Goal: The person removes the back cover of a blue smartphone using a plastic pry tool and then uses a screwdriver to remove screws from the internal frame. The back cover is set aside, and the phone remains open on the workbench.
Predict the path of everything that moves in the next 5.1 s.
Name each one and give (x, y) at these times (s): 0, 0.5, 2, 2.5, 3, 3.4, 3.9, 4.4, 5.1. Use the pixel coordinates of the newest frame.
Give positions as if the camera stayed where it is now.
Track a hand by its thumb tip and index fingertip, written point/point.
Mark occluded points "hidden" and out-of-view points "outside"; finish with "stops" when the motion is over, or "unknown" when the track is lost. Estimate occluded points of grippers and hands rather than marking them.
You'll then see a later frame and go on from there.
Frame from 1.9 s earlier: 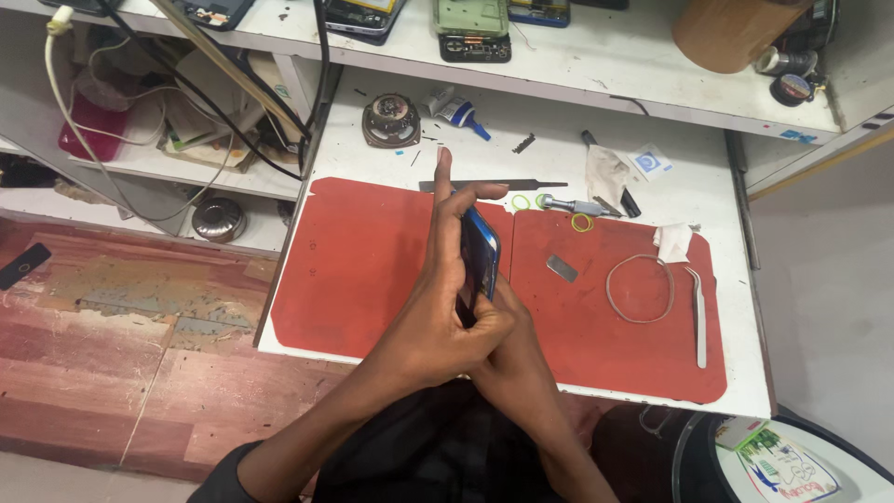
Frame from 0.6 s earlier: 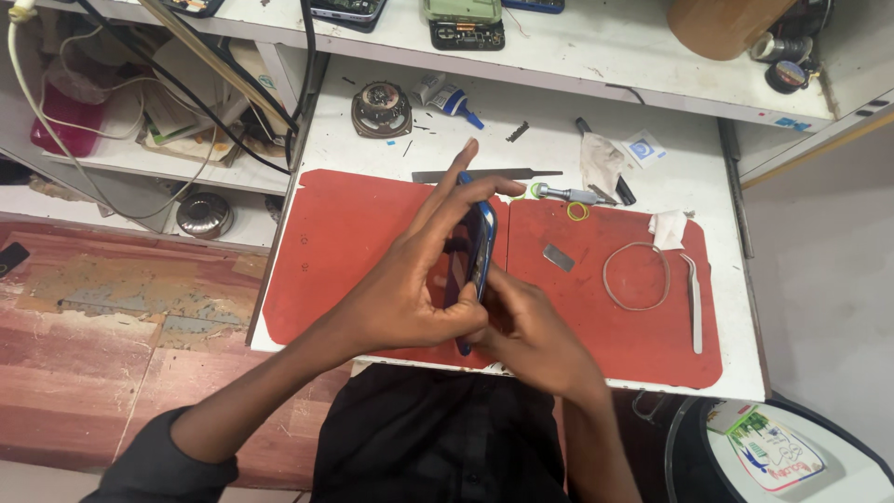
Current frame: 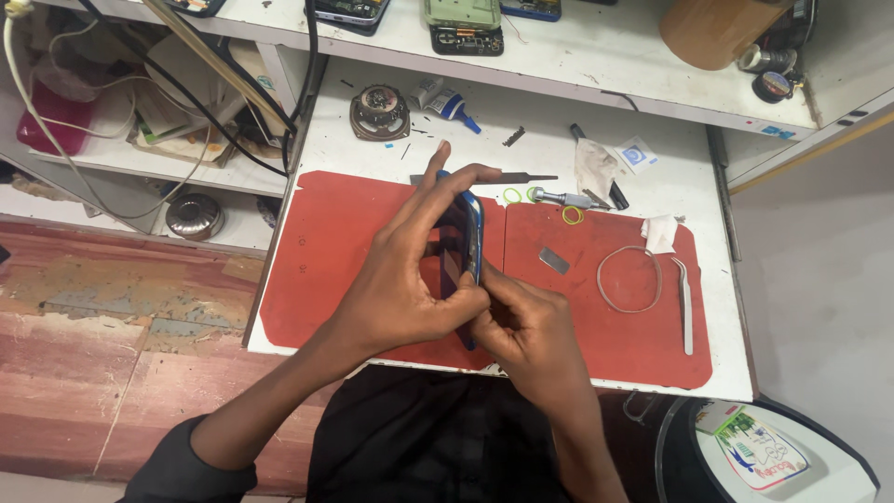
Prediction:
blue smartphone: (465, 251) (463, 252) (474, 243) (495, 233) (493, 231) (487, 242) (462, 237) (443, 235) (445, 232)
small flat metal pry blade: (555, 260) (555, 260) (555, 260) (555, 260) (555, 260) (555, 260) (555, 260) (547, 252) (505, 274)
left hand: (473, 288)/(484, 166) (478, 275)/(480, 167) (474, 318)/(456, 229) (478, 344)/(468, 225) (472, 347)/(463, 230) (473, 346)/(465, 236) (479, 267)/(438, 154) (468, 264)/(403, 151) (467, 261)/(414, 184)
right hand: (468, 302)/(463, 270) (473, 314)/(480, 252) (474, 296)/(496, 227) (473, 313)/(482, 239) (470, 312)/(482, 234) (478, 307)/(485, 237) (479, 282)/(481, 233) (555, 256)/(569, 247) (518, 289)/(520, 264)

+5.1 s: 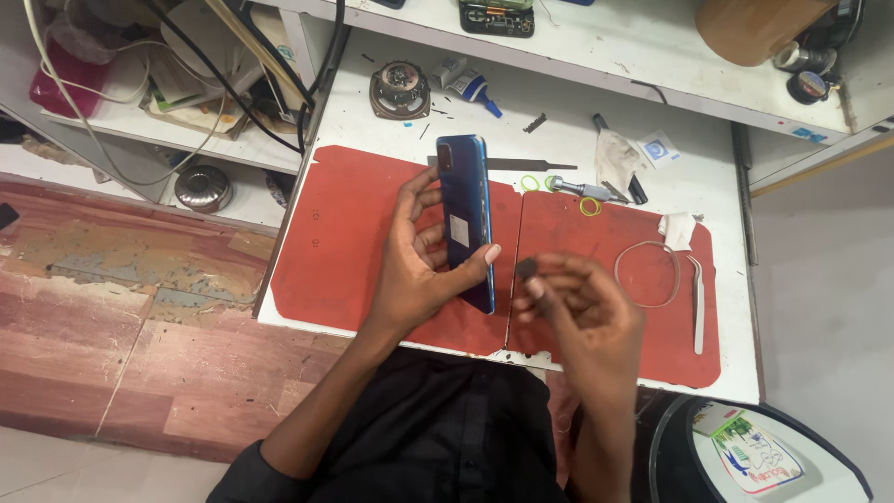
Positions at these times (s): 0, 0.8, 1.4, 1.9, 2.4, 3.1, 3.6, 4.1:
blue smartphone: (468, 221) (474, 220) (481, 230) (473, 253) (474, 262) (471, 265) (479, 267) (476, 243)
small flat metal pry blade: (527, 268) (507, 283) hidden hidden hidden hidden hidden hidden
left hand: (489, 253)/(437, 169) (500, 252)/(439, 167) (512, 262)/(468, 196) (408, 186)/(524, 208) (429, 195)/(526, 230) (425, 204)/(522, 228) (431, 208)/(524, 230) (517, 251)/(461, 176)
right hand: (538, 284)/(542, 259) (516, 298)/(524, 274) (520, 310)/(519, 283) (515, 322)/(503, 312) (506, 335)/(500, 329) (515, 330)/(505, 330) (507, 339)/(504, 343) (517, 313)/(516, 311)

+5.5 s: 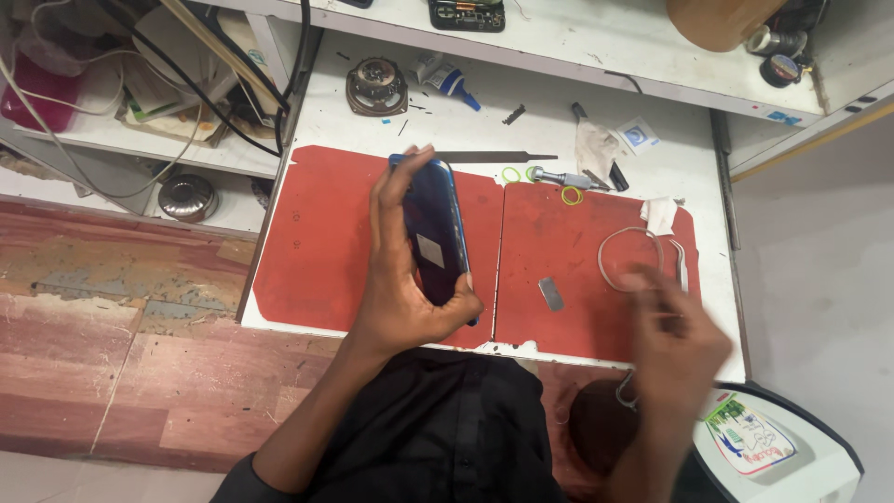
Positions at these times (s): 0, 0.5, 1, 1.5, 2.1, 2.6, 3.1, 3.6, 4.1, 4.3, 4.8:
blue smartphone: (437, 233) (438, 229) (446, 225) (454, 227) (449, 227) (451, 226) (450, 224) (443, 225) (436, 227) (448, 226) (446, 258)
black and yellow printed plastic card: hidden hidden hidden (697, 305) (699, 307) (698, 308) (797, 284) (544, 321) (524, 318) (531, 329) (529, 348)
left hand: (460, 284)/(419, 164) (454, 269)/(408, 143) (465, 269)/(432, 150) (469, 274)/(444, 148) (464, 270)/(431, 149) (464, 271)/(439, 147) (464, 271)/(444, 146) (464, 272)/(436, 155) (465, 265)/(425, 151) (470, 241)/(426, 153) (406, 194)/(488, 208)
right hand: (636, 283)/(652, 269) (725, 296)/(714, 295) (713, 312)/(717, 261) (726, 304)/(746, 282) (709, 281)/(723, 270) (697, 286)/(710, 250) (840, 251)/(862, 242) (558, 284)/(570, 259) (530, 282)/(539, 255) (510, 279)/(514, 267) (500, 296)/(495, 290)

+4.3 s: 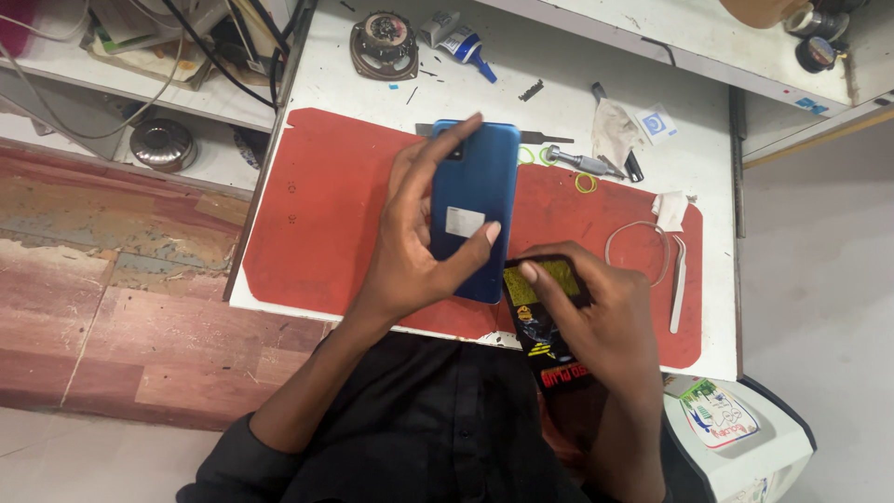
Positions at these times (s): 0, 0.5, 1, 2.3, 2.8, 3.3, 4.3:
blue smartphone: (471, 211) (463, 244) (456, 248) (459, 254) (458, 254) (457, 249) (455, 259)
black and yellow printed plastic card: (546, 326) (542, 345) (537, 357) (532, 379) (525, 374) (531, 377) (523, 377)
left hand: (493, 229)/(453, 126) (425, 171)/(512, 192) (396, 156)/(497, 153) (394, 163)/(487, 158) (394, 164)/(487, 157) (386, 159)/(481, 149) (385, 166)/(476, 158)
right hand: (530, 272)/(533, 258) (516, 289)/(510, 281) (500, 303)/(501, 298) (509, 310)/(508, 300) (510, 301)/(512, 287) (509, 297)/(508, 285) (506, 290)/(505, 278)

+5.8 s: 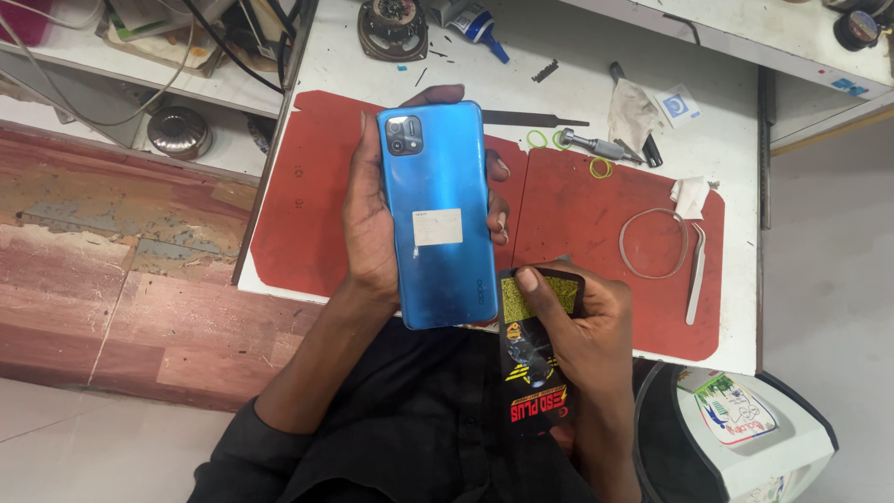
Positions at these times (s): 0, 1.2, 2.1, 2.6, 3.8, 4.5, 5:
blue smartphone: (439, 215) (447, 221) (456, 217) (432, 199) (411, 191) (420, 200) (410, 195)
black and yellow printed plastic card: (534, 352) (511, 349) (504, 342) (492, 342) (503, 325) (509, 312) (489, 319)
left hand: (357, 120)/(456, 103) (356, 140)/(453, 108) (370, 137)/(467, 112) (334, 132)/(432, 96) (292, 149)/(374, 84) (301, 163)/(380, 100) (282, 180)/(354, 107)
right hand: (525, 274)/(515, 284) (512, 256)/(504, 294) (526, 252)/(516, 282) (517, 258)/(513, 302) (510, 273)/(493, 278) (518, 264)/(497, 270) (502, 273)/(479, 284)

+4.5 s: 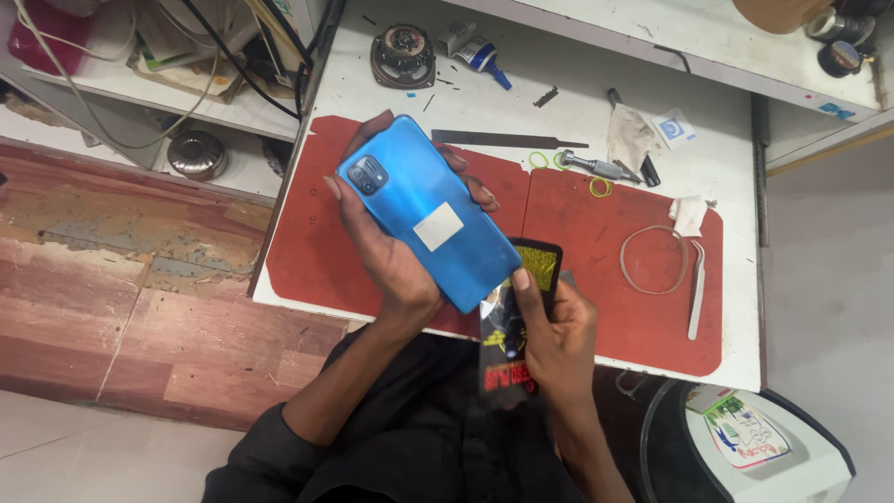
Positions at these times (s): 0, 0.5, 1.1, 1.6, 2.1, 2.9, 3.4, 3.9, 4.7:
blue smartphone: (429, 214) (419, 209) (505, 208) (533, 229) (512, 221) (502, 217) (501, 216) (500, 207) (504, 219)
black and yellow printed plastic card: (513, 321) (494, 328) (610, 283) (646, 251) (614, 271) (600, 287) (608, 266) (596, 246) (579, 244)
left hand: (319, 179)/(392, 122) (301, 195)/(368, 128) (340, 157)/(424, 119) (551, 280)/(560, 176) (527, 256)/(532, 164) (526, 254)/(501, 171) (517, 247)/(502, 182) (523, 241)/(496, 168) (528, 254)/(504, 187)
right hand: (521, 275)/(501, 281) (506, 283)/(484, 294) (587, 258)/(587, 247) (599, 248)/(600, 214) (589, 235)/(602, 206) (583, 249)/(599, 253) (575, 229)/(585, 217) (597, 258)/(586, 209) (577, 220)/(578, 205)

